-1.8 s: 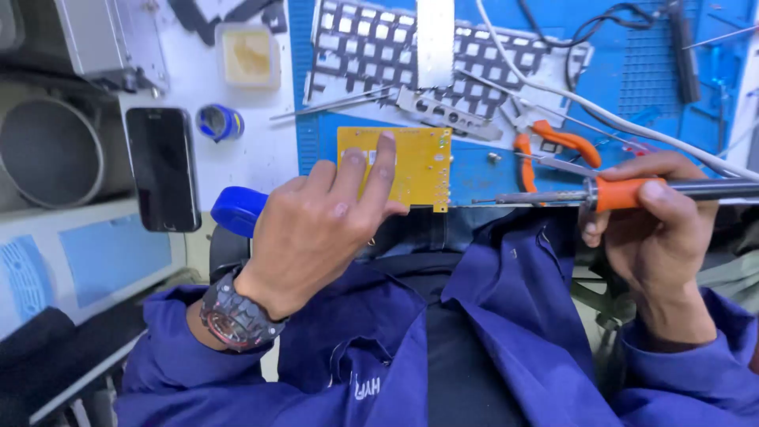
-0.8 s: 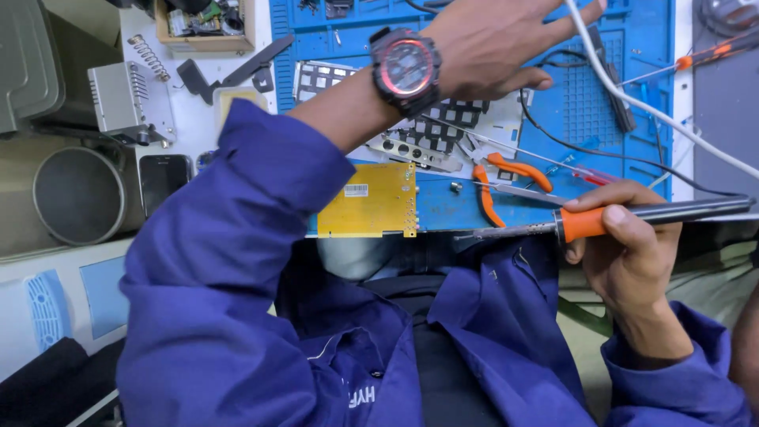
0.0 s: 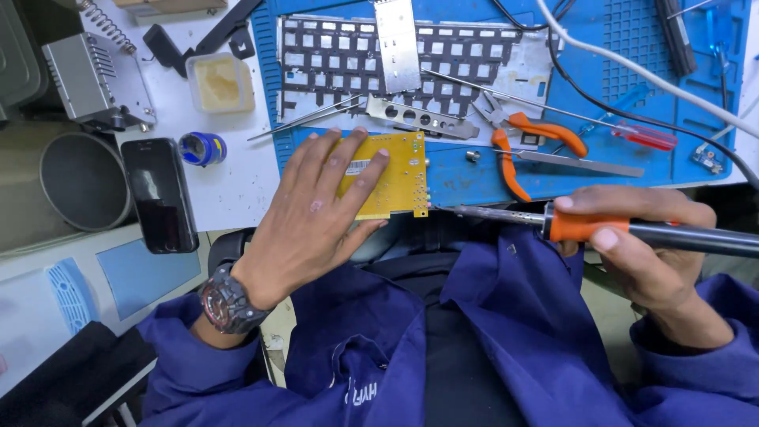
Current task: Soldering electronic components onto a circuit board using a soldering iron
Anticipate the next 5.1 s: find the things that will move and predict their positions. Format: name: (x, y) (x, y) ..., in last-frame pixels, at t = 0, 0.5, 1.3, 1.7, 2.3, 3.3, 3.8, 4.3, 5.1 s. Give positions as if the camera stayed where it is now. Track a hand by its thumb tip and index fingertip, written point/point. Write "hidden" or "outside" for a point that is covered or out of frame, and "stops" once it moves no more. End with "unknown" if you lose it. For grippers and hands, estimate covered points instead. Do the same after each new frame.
orange and black soldering iron: (584, 227) (615, 213) (554, 198) (496, 220) (444, 201) (468, 190) (461, 190) (477, 190) (510, 187)
yellow circuit board: (377, 176) (367, 195) (419, 245) (396, 266) (379, 211) (391, 224) (385, 222) (440, 228) (488, 246)
left hand: (388, 221)/(382, 151) (350, 250)/(374, 164) (392, 275)/(433, 231) (392, 282)/(406, 248) (354, 198)/(372, 159) (153, 194)/(107, 162) (178, 196)/(108, 173) (187, 187)/(113, 174) (189, 181)/(120, 178)
right hand: (596, 228)/(568, 196) (654, 229)/(611, 191) (530, 247)/(529, 222) (476, 277)/(484, 243) (423, 256)/(428, 223) (435, 265)/(458, 211) (430, 262)/(450, 213) (461, 269)/(463, 218) (496, 279)/(504, 223)

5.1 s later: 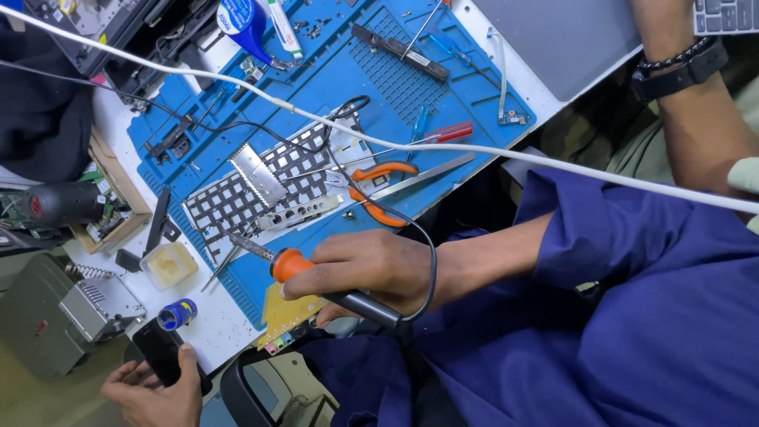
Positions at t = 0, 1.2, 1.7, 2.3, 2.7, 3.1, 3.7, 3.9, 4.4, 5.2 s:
orange and black soldering iron: (291, 266) (300, 242) (300, 245) (307, 241) (296, 263) (283, 278) (300, 263) (350, 232) (322, 257) (345, 249)
yellow circuit board: (288, 313) (290, 303) (293, 308) (273, 310) (259, 326) (252, 334) (272, 322) (314, 302) (291, 319) (308, 312)
flat metal file: (423, 177) (423, 177) (423, 177) (319, 204) (163, 355) (237, 421) (246, 389) (287, 404) outside outside
left hand: (183, 344)/(133, 369) (326, 248)/(347, 219) (392, 205)/(402, 172) (265, 222)/(265, 213) (96, 386)/(93, 368) outside (201, 410)/(198, 424) (216, 407)/(206, 410) outside outside/(233, 425)
right hand: (322, 327)/(293, 292) (311, 321)/(286, 274) (312, 321)/(288, 271) (317, 321)/(296, 272) (316, 342)/(281, 294) (316, 348)/(262, 308) (346, 323)/(280, 295) (349, 260)/(337, 246) (344, 319)/(308, 278) (350, 290)/(330, 264)

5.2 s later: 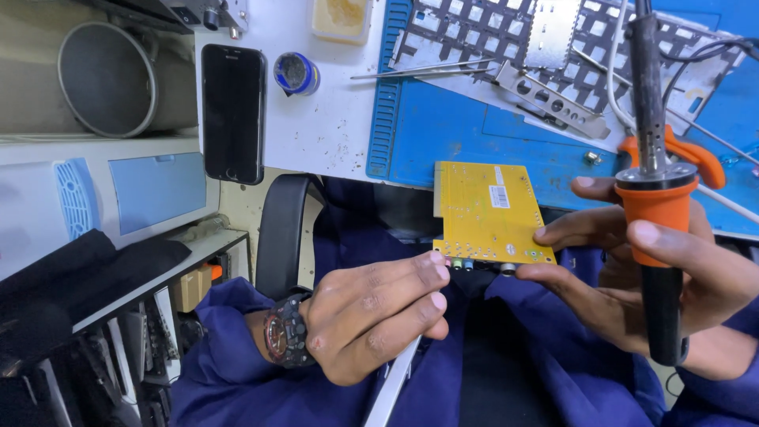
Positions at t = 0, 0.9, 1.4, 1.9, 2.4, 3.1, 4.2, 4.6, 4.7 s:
orange and black soldering iron: (658, 208) (671, 203) (658, 204) (658, 204) (656, 202) (662, 197) (682, 173) stops
yellow circuit board: (489, 213) (495, 209) (488, 210) (492, 207) (493, 205) (494, 204) (499, 196) stops
flat metal file: (397, 375) (361, 363) (347, 365) (393, 366) (359, 361) (366, 362) (378, 333) stops
left hand: (447, 317)/(437, 297) (439, 305)/(432, 276) (438, 297)/(428, 274) (440, 303)/(445, 287) (439, 301)/(435, 280) (449, 299)/(443, 277) (423, 268)/(430, 259) stops
right hand: (594, 245)/(588, 197) (538, 269)/(651, 214) (534, 268)/(633, 205) (531, 272)/(635, 216) (528, 266)/(636, 212) (538, 257)/(652, 213) (567, 238)/(661, 173) (565, 238)/(648, 176) (565, 238)/(659, 177)

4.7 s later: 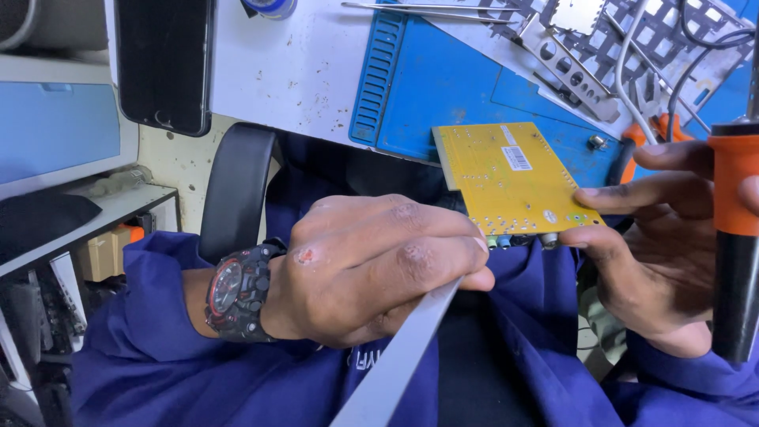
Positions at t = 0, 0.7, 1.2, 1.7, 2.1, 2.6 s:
orange and black soldering iron: (736, 178) (749, 174) outside outside outside outside
yellow circuit board: (514, 178) (518, 180) (534, 186) (584, 223) (584, 220) (554, 197)
flat metal file: (400, 353) (386, 145) (450, 57) outside hidden hidden
left hand: (476, 280)/(481, 262) (425, 176)/(421, 158) (415, 115)/(409, 94) outside outside (472, 247)/(507, 163)
right hand: (575, 229)/(729, 176) (577, 228)/(752, 182) (578, 240)/outside (606, 271)/outside (602, 272)/outside (595, 250)/outside

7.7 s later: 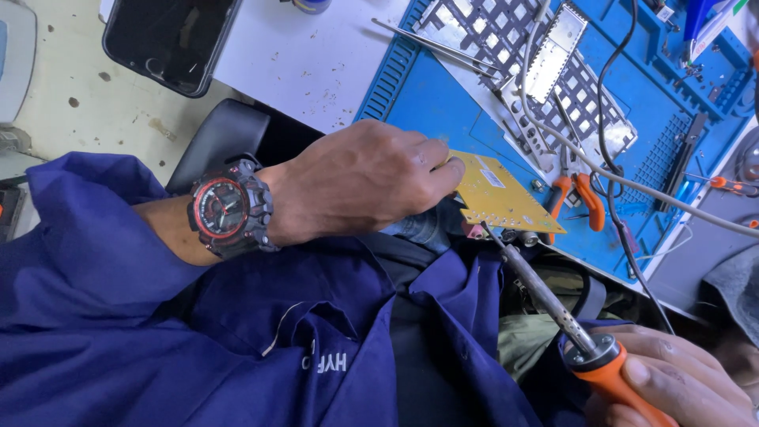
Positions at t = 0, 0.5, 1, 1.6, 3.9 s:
orange and black soldering iron: hidden hidden (669, 332) (669, 326) (628, 344)
yellow circuit board: (500, 193) (501, 193) (503, 195) (503, 197) (480, 194)
left hand: (422, 170)/(424, 184) (423, 169)/(425, 181) (425, 170)/(426, 182) (428, 177)/(428, 183) (498, 150)/(462, 164)

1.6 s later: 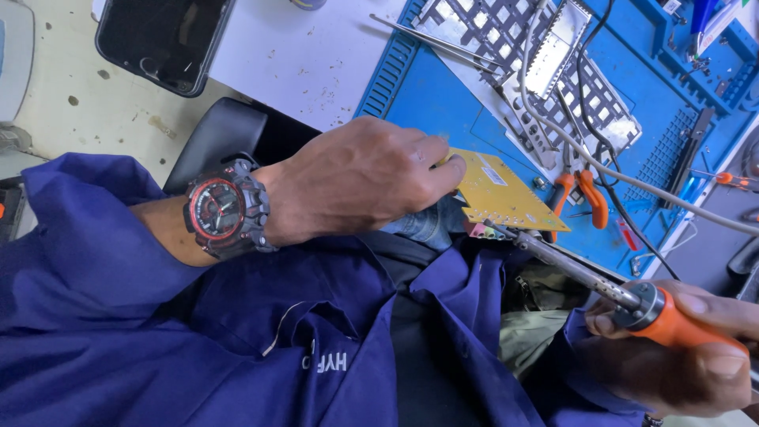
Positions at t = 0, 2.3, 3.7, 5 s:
orange and black soldering iron: (670, 319) (629, 338) (631, 310) (618, 302)
yellow circuit board: (503, 191) (480, 188) (445, 181) (464, 183)
left hand: (428, 171)/(428, 177) (498, 143)/(462, 158) (428, 221)/(471, 141) (418, 209)/(511, 147)
right hand: (651, 308)/(731, 363) (654, 360)/(638, 327) (654, 314)/(631, 293) (637, 303)/(618, 281)

